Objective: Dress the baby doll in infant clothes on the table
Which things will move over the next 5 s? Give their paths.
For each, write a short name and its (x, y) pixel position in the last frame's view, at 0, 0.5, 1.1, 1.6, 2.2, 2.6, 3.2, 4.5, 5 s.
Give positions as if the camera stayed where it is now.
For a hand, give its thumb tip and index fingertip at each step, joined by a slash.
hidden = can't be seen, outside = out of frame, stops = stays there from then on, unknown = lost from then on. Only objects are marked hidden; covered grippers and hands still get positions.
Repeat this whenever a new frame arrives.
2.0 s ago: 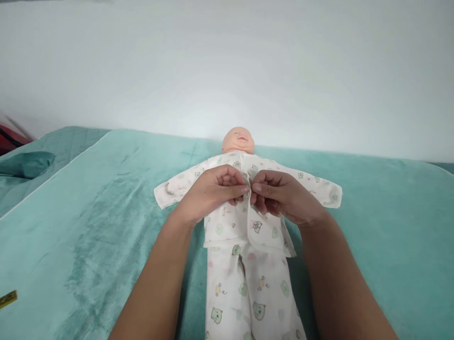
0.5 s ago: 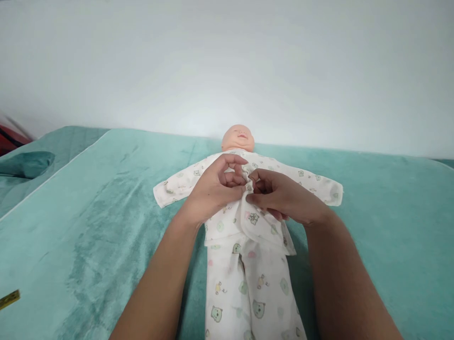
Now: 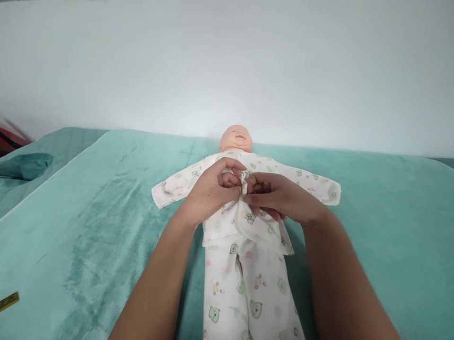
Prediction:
white printed baby shirt: (245, 200) (244, 201) (243, 199) (243, 199) (242, 196) (242, 195) (244, 192) (244, 216) (242, 223)
left hand: (242, 192)/(244, 172) (241, 191)/(244, 177) (242, 194)/(246, 182) (241, 193)/(245, 182) (184, 192)/(183, 174) (165, 206)/(158, 192) (145, 193)/(146, 183) (207, 257)/(213, 243) (208, 265)/(210, 262)
right hand: (245, 200)/(254, 200) (248, 198)/(251, 195) (246, 202)/(248, 195) (246, 194)/(248, 196) (280, 184)/(277, 171) (327, 197)/(334, 194) unknown

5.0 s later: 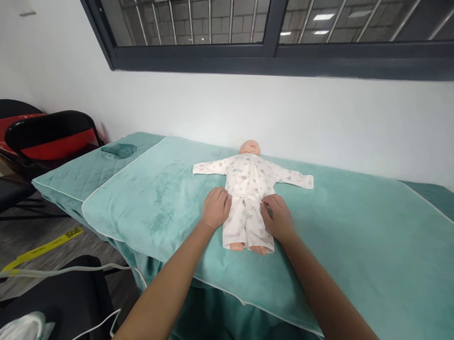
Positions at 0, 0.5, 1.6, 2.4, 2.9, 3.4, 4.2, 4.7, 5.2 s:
left hand: (230, 198)/(230, 202) (228, 194)/(227, 201) (228, 194)/(227, 199) (222, 194)/(226, 191) (232, 261)/(237, 245) (239, 248)/(242, 248) (231, 245)/(232, 237) (220, 247)/(226, 234) (238, 257)/(237, 241)
right hand: (263, 206)/(261, 208) (252, 170)/(257, 170) (252, 172)/(253, 172) (252, 219)/(252, 202) (259, 254)/(263, 255) (261, 262)/(259, 264) (243, 248)/(241, 254) (241, 261)/(232, 260) (259, 257)/(264, 261)

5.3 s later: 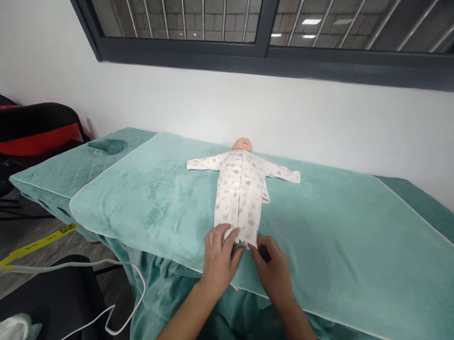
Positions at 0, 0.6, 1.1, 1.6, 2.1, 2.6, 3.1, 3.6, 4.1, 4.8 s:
left hand: (238, 246)/(238, 231) (223, 226)/(223, 231) (231, 176)/(230, 171) (233, 171)/(231, 166) (204, 159)/(209, 161) (209, 161)/(213, 161) stops
right hand: (251, 247)/(254, 252) (270, 225)/(267, 227) (255, 177)/(253, 173) (256, 176)/(257, 168) (296, 177)/(301, 179) (294, 178)/(299, 182) (300, 180)/(302, 179) (294, 179)/(298, 179) (303, 173)/(304, 175) (302, 180)/(304, 173)

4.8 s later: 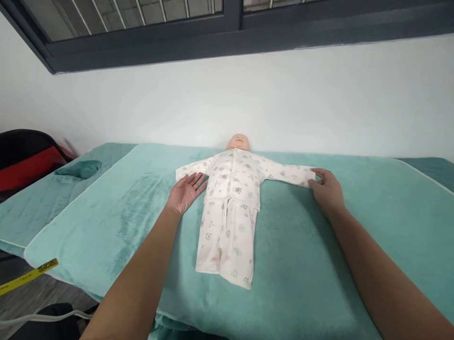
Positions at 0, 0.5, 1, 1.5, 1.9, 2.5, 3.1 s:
left hand: (190, 176)/(195, 175) (192, 177)/(193, 174) (187, 176)/(183, 170) (174, 176)/(180, 170) (192, 177)/(193, 169) (191, 179)/(185, 168) (181, 198)/(176, 188)
right hand: (309, 182)/(310, 172) (291, 182)/(292, 171) (289, 180)/(295, 173) (285, 182)/(295, 175) (284, 181)/(295, 175) (285, 181)/(296, 175) (292, 193)/(305, 184)

